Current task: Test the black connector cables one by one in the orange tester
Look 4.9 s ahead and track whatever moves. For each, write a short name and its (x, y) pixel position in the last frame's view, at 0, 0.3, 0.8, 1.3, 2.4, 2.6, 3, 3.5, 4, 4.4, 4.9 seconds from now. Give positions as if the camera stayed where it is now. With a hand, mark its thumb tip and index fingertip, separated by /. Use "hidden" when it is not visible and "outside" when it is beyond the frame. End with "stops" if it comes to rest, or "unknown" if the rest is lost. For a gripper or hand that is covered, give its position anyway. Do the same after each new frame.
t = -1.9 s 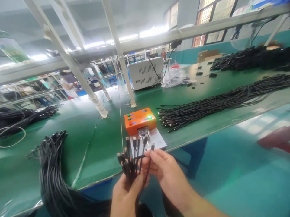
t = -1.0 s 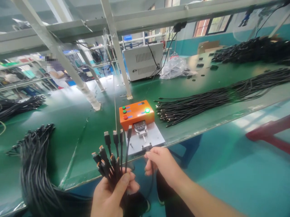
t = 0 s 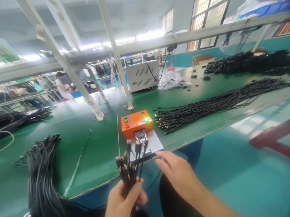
bundle of black connector cables: (129, 175) (126, 176) (113, 175) (115, 173) (117, 175) (120, 175) (126, 176) (111, 176) (112, 176) (113, 175) (120, 175)
black connector cable: (143, 162) (152, 168) (155, 177) (155, 176) (154, 175) (157, 175) hidden hidden hidden hidden hidden
black connector cable: hidden hidden (124, 156) (126, 158) (130, 157) (134, 160) (146, 166) (155, 175) (154, 174) (154, 174) hidden
black connector cable: hidden hidden (120, 157) (122, 158) (126, 158) (131, 160) (139, 165) (123, 158) (125, 159) (126, 159) (134, 161)
left hand: (141, 180)/(143, 183) (138, 179)/(138, 179) (127, 174)/(130, 176) (129, 174)/(131, 176) (130, 173)/(131, 173) (133, 176)/(135, 177) (137, 177)/(140, 179) (128, 174)/(128, 175) (128, 174)/(129, 174) (128, 173)/(130, 172) (133, 176)/(134, 176)
right hand: (157, 160)/(155, 157) (151, 152)/(146, 157) (148, 161)/(147, 167) (148, 160)/(147, 166) (148, 161)/(147, 164) (154, 173)/(162, 182) (150, 149)/(144, 156) (147, 159)/(147, 166) (147, 157)/(147, 164) (147, 157)/(147, 163) (154, 170)/(160, 180)

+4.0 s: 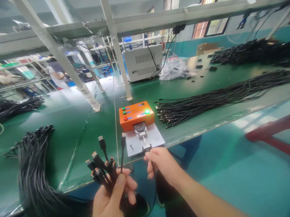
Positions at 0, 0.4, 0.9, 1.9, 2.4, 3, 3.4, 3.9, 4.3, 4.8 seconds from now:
bundle of black connector cables: (107, 174) (108, 174) (116, 173) (112, 175) (112, 174) (113, 174) (122, 171) (116, 172) (105, 172) (107, 171)
black connector cable: (122, 156) (123, 156) (132, 157) (156, 173) (155, 172) (154, 171) (160, 170) hidden hidden hidden
left hand: (125, 172)/(127, 171) (125, 172)/(128, 170) (131, 175)/(132, 173) (128, 176)/(131, 173) (129, 174)/(132, 172) (128, 173)/(128, 165) (132, 174)/(136, 169) (131, 171)/(131, 171) (121, 172)/(119, 168) (123, 171)/(123, 169)
right hand: (146, 153)/(147, 160) (147, 153)/(146, 159) (154, 166)/(159, 176) (149, 154)/(147, 162) (149, 152)/(146, 159) (148, 151)/(145, 157) (158, 171)/(162, 179) (152, 154)/(146, 160) (151, 154)/(148, 161) (149, 151)/(145, 156)

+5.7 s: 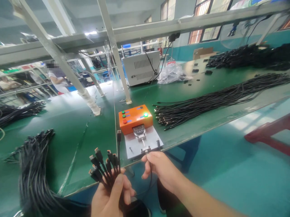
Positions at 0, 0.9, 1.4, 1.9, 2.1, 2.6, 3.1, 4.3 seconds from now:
bundle of black connector cables: (107, 172) (109, 179) (111, 176) (110, 177) (111, 177) (117, 173) (124, 174) (113, 173)
black connector cable: (119, 153) (156, 169) (155, 175) (154, 173) (153, 173) hidden hidden hidden
left hand: (124, 172)/(122, 170) (125, 174)/(127, 175) (123, 173)/(126, 174) (126, 175)/(127, 175) (125, 176)/(129, 174) (130, 175)/(127, 171) (134, 172)/(140, 172) (126, 174)/(126, 170)
right hand: (147, 154)/(144, 160) (153, 147)/(149, 153) (147, 156)/(146, 162) (146, 153)/(144, 159) (146, 154)/(144, 159) (154, 162)/(160, 172) (150, 155)/(145, 162) (147, 155)/(143, 158)

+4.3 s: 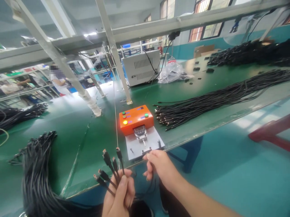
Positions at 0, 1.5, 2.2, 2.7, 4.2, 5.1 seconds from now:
bundle of black connector cables: (114, 175) (122, 174) (121, 172) (121, 172) (116, 174) (119, 171)
left hand: (127, 176)/(127, 172) (134, 177)/(134, 175) (134, 175)/(134, 174) (132, 173)/(135, 174) stops

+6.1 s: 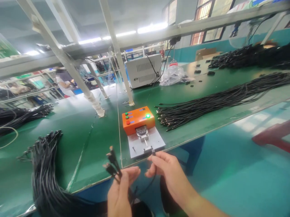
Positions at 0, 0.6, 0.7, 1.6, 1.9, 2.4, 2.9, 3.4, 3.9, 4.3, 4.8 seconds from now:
bundle of black connector cables: (115, 169) (112, 167) (112, 168) (120, 167) (125, 165) (141, 168) (115, 167) (118, 166) (124, 165) (133, 167) (114, 174)
black connector cable: hidden hidden hidden (124, 159) (133, 160) (150, 165) (155, 172) (154, 170) (153, 169) (166, 162) hidden
black connector cable: hidden hidden hidden hidden hidden hidden hidden hidden (129, 161) (138, 163) (156, 172)
left hand: (129, 169)/(136, 170) (126, 169)/(131, 173) (127, 170)/(132, 173) (128, 171)/(134, 165) (132, 170)/(137, 169) (147, 174)/(150, 172) (126, 170)/(130, 175) (129, 168)/(133, 172) (130, 170)/(135, 167) (137, 172)/(145, 173) (124, 171)/(132, 171)
right hand: (150, 156)/(150, 162) (149, 155)/(149, 162) (149, 155)/(149, 161) (147, 152)/(149, 159) (152, 164)/(154, 171) (150, 150)/(147, 155) (150, 154)/(148, 160) (149, 152)/(146, 157) (149, 152)/(146, 157) (163, 166)/(164, 167) (151, 157)/(149, 164)

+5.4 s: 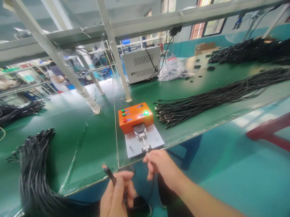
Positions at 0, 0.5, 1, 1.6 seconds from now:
bundle of black connector cables: (111, 176) (118, 170) (117, 172) (116, 174)
black connector cable: (154, 172) (152, 172) (156, 179) hidden
black connector cable: hidden (122, 170) (136, 173) (153, 176)
right hand: (147, 154)/(146, 161) (147, 152)/(145, 159) (153, 166)/(155, 175) (150, 157)/(148, 165)

